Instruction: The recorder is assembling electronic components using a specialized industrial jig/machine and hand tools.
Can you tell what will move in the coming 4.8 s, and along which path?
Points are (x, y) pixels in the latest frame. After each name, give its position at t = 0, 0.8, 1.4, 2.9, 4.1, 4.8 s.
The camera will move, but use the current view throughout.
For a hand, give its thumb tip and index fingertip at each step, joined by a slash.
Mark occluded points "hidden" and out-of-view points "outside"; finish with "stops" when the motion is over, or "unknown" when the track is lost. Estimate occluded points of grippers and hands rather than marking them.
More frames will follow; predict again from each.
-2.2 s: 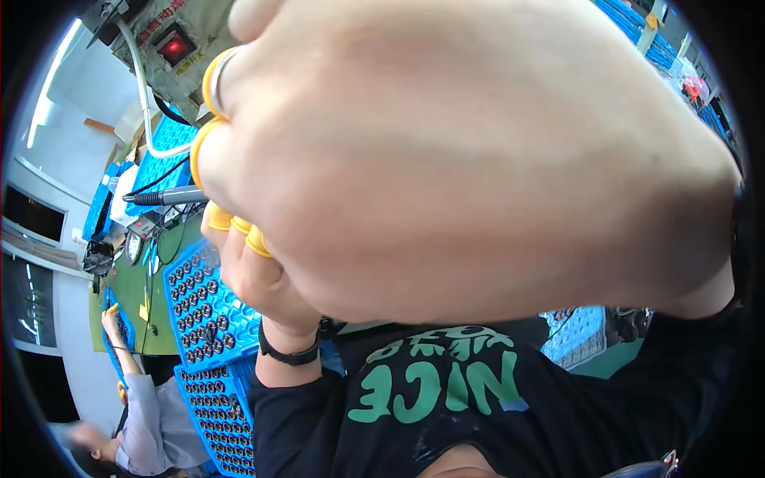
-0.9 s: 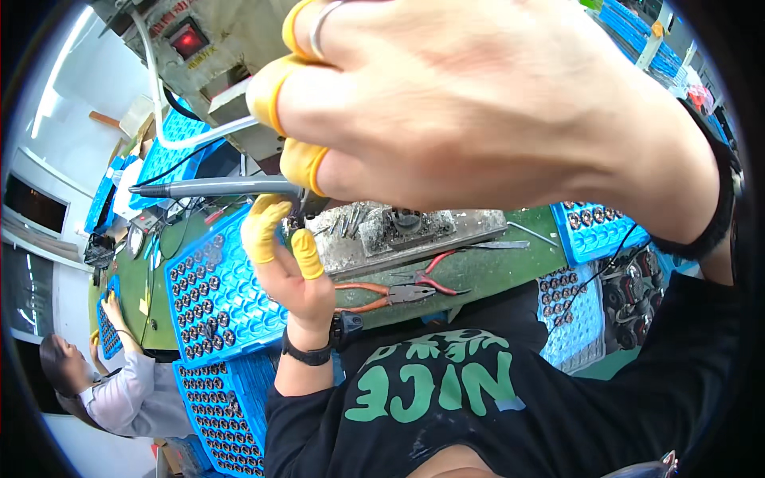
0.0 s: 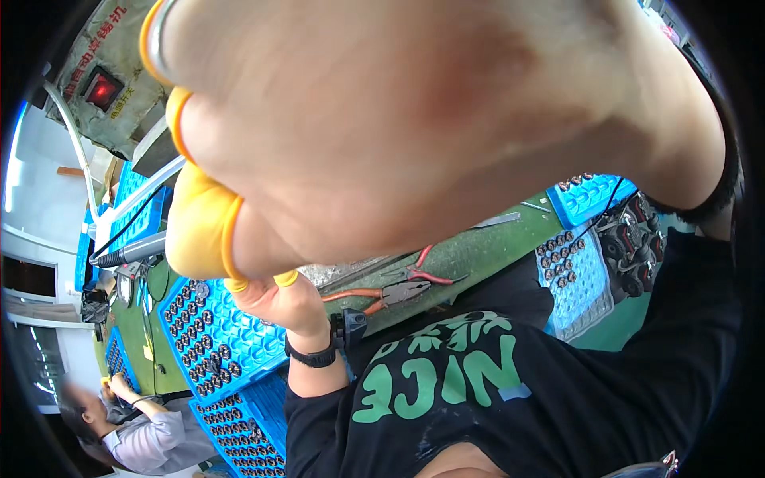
black hex key: hidden hidden hidden hidden (290, 202) (271, 218)
left hand: (273, 243)/(255, 238) (272, 251)/(250, 239) (268, 232)/(243, 230) (261, 267)/(239, 251) (326, 197)/(240, 180) (312, 205)/(236, 169)
right hand: (433, 162)/(389, 140) (419, 160)/(374, 134) (422, 146)/(375, 118) (444, 144)/(413, 103) (401, 150)/(316, 133) (402, 151)/(288, 139)

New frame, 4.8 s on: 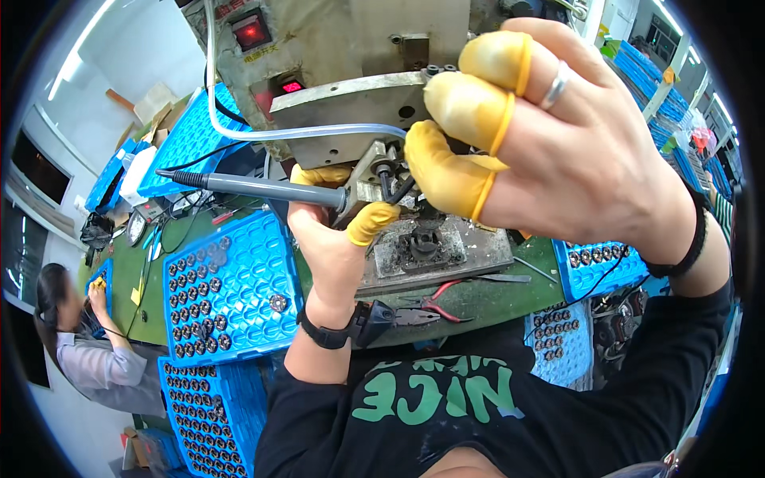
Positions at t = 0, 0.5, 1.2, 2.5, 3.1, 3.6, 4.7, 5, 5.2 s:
left hand: (397, 205)/(332, 156) (329, 204)/(313, 171) (320, 193)/(299, 172) (331, 208)/(341, 202) (305, 230)/(342, 203) (328, 202)/(310, 175) (340, 214)/(324, 172) (355, 212)/(342, 189) (335, 201)/(321, 180)
right hand: (490, 185)/(437, 150) (350, 152)/(304, 117) (331, 177)/(331, 142) unknown

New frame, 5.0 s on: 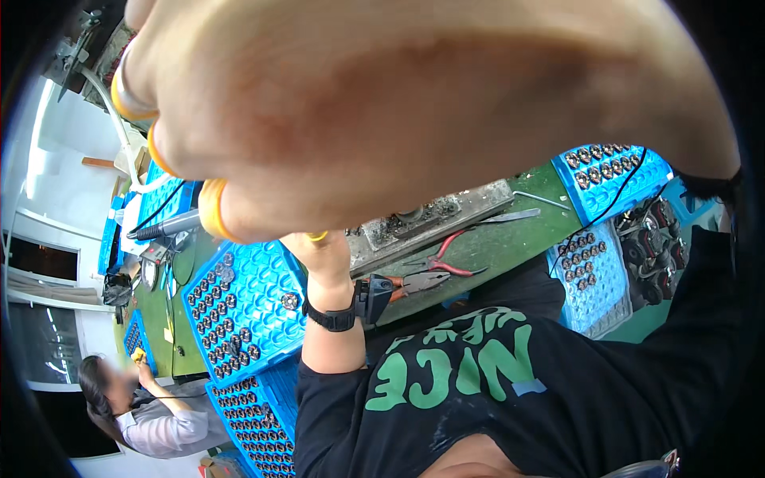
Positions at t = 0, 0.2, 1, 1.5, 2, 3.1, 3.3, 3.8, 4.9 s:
left hand: (321, 198)/(298, 181) (297, 194)/(279, 178) (317, 177)/(290, 166) (303, 178)/(288, 169) (323, 185)/(301, 162) (310, 219)/(286, 167) (308, 215)/(284, 168) (284, 195)/(282, 162) (310, 177)/(312, 151)
right hand: (330, 200)/(296, 174) (326, 197)/(292, 172) (330, 189)/(282, 166) (348, 190)/(300, 172) (349, 183)/(297, 168) (384, 168)/(333, 154) (391, 165)/(341, 149) (416, 160)/(364, 145) (409, 141)/(343, 122)

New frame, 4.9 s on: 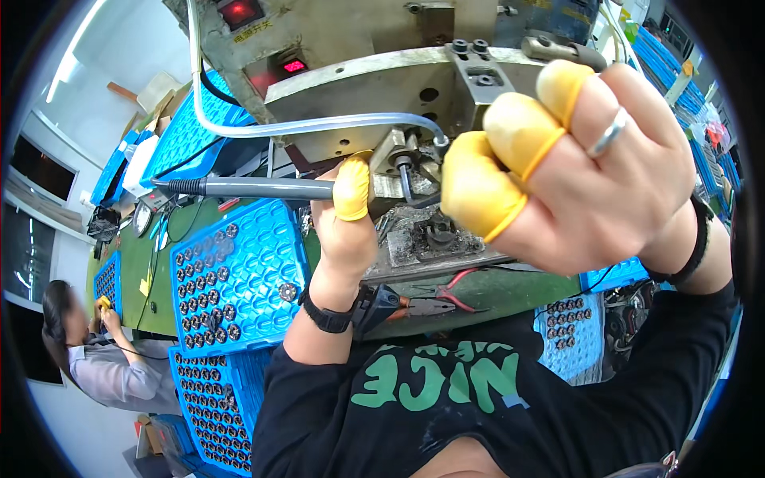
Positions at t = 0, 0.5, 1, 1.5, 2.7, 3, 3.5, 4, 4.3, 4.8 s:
black hex key: (415, 201) (475, 253) (501, 277) (494, 283) (501, 290) stops
round black coil component: (288, 292) (288, 292) (288, 292) (288, 292) (427, 230) (436, 230) stops
left hand: (364, 177)/(368, 151) (363, 174)/(384, 143) (311, 169)/(333, 139) (245, 302)/(236, 286) (444, 248)/(416, 212) (446, 250)/(420, 212) (444, 253)/(424, 219) (439, 262)/(407, 211) (262, 287)/(250, 277) (216, 322)/(203, 312)
right hand: (508, 183)/(478, 148) (470, 241)/(505, 204) (539, 309)/(525, 289) (519, 290)/(510, 268) (502, 294)/(494, 281) (500, 296)/(492, 283) (499, 294)/(491, 284) (550, 212)/(565, 179) (547, 214)/(558, 182) (531, 271)/(537, 248)

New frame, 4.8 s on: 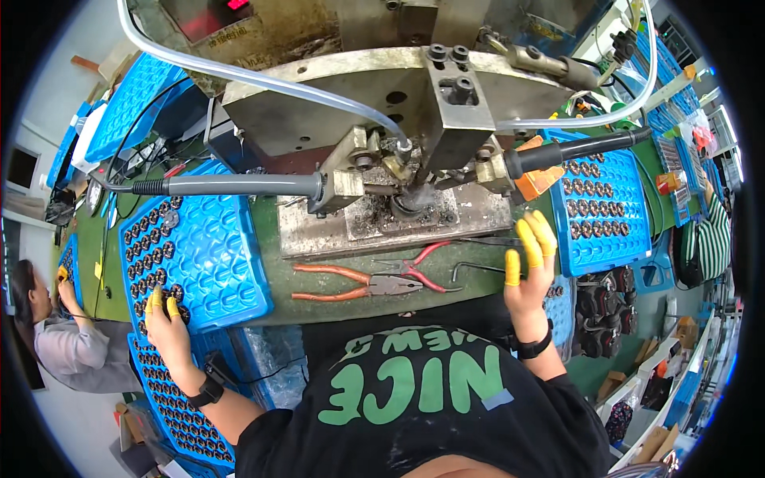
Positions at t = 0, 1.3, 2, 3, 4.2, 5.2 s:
round black coil component: (165, 301) (202, 243) (204, 230) (214, 235) stops
left hand: (168, 302)/(155, 293) (208, 238)/(197, 222) (206, 243)/(198, 218) (206, 247)/(195, 229) (156, 300)/(145, 295) (190, 269)/(174, 253)
right hand: (510, 249)/(519, 224) (501, 249)/(498, 235) (505, 250)/(501, 234) unknown

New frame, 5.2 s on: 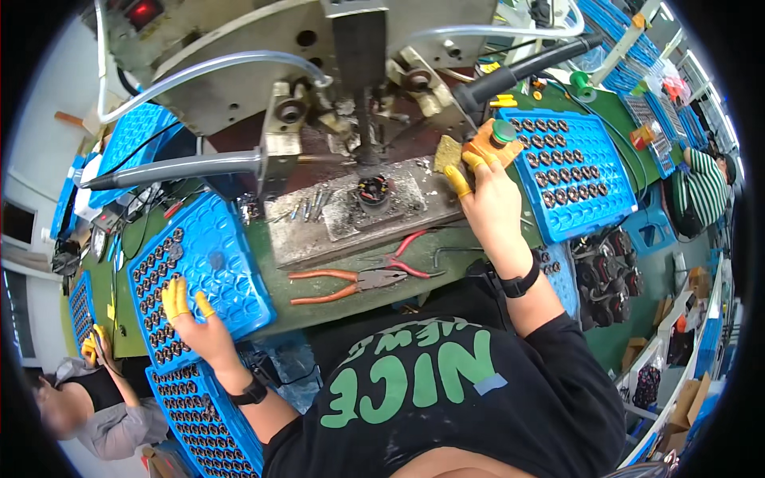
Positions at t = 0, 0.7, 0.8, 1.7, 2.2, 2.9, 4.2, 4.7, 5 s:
yellow cleaning sponge: (448, 155) (345, 209) (326, 180) (408, 163) (410, 156) (411, 167) (416, 164) (419, 172) (416, 174)
left hand: (197, 295)/(181, 282) (211, 296)/(199, 284) unknown
right hand: (459, 177)/(469, 162) (406, 216)/(383, 206) (386, 211)/(354, 185) (441, 178)/(448, 163) (433, 173)/(433, 160) (421, 157)/(415, 148) (442, 181)/(441, 163) stops

